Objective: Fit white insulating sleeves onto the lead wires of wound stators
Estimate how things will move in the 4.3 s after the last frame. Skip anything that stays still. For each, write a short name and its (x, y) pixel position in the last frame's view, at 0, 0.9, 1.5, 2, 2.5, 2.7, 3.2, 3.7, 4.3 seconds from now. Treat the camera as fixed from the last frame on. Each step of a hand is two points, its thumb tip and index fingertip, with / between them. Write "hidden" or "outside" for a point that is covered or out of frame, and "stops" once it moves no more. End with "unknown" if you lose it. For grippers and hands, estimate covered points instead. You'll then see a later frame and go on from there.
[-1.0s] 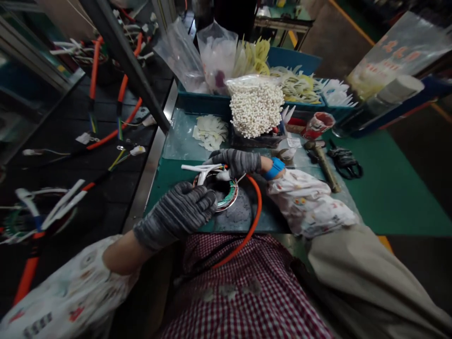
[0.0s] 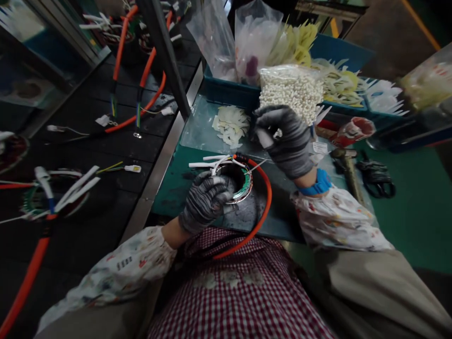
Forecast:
wound stator with orange cable: (232, 180) (233, 180) (229, 185) (230, 182) (231, 181) (231, 179) (230, 179) (234, 190) (239, 206)
white cable tie: (253, 135) (249, 217) (241, 179) (235, 199) (240, 204) (236, 198) (235, 199) (240, 217) (247, 245)
small white glue bottle: (310, 159) (310, 159) (310, 159) (310, 159) (310, 159) (310, 159) (313, 159) (315, 160) (253, 233)
right hand: (258, 125)/(258, 126) (271, 240)/(251, 236) (236, 179)/(231, 182) (239, 198)/(237, 196) (239, 207)/(235, 204) (240, 212)/(237, 204) (281, 155)/(277, 155) (310, 155)/(315, 158) (249, 239)/(246, 221)

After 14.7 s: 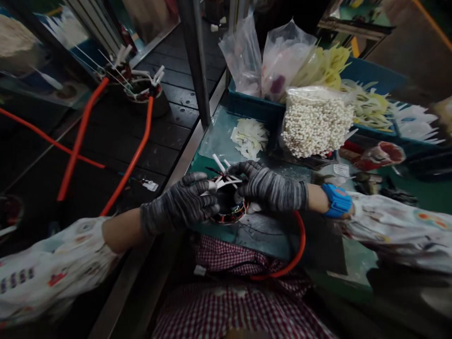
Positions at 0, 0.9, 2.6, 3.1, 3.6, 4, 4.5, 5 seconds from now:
wound stator with orange cable: (227, 200) (238, 200) (233, 200) (225, 197) (227, 201) (227, 199) (223, 198) (232, 219)
white insulating paper piece: hidden hidden hidden (223, 132) (238, 211) (238, 213) hidden hidden
left hand: (208, 206)/(215, 211) (258, 202)/(266, 198) (220, 145)/(222, 139) (214, 147)/(215, 141) (226, 212)/(229, 210) (223, 218)/(235, 212) (190, 217)/(203, 207) (226, 240)/(233, 200)
right hand: (232, 198)/(228, 183) (309, 216)/(296, 188) (249, 199)/(243, 197) (268, 181)/(254, 180) unknown

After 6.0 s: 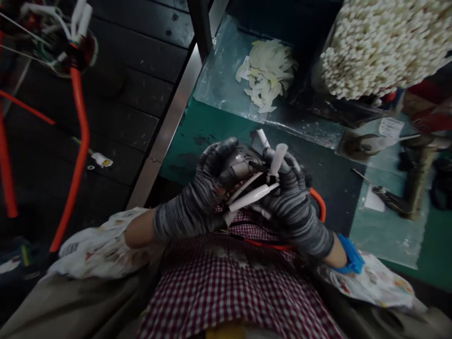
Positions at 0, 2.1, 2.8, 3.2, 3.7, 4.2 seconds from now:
wound stator with orange cable: (247, 182) (252, 166) (237, 146) stops
white cable tie: hidden hidden hidden hidden (441, 129) (257, 190)
left hand: (245, 211)/(257, 165) (247, 185)/(257, 134) (234, 173)/(237, 168) unknown
right hand: (246, 193)/(257, 157) (251, 185)/(250, 169) (258, 152)/(247, 141) (350, 102)/(379, 96) outside (268, 213)/(253, 203)

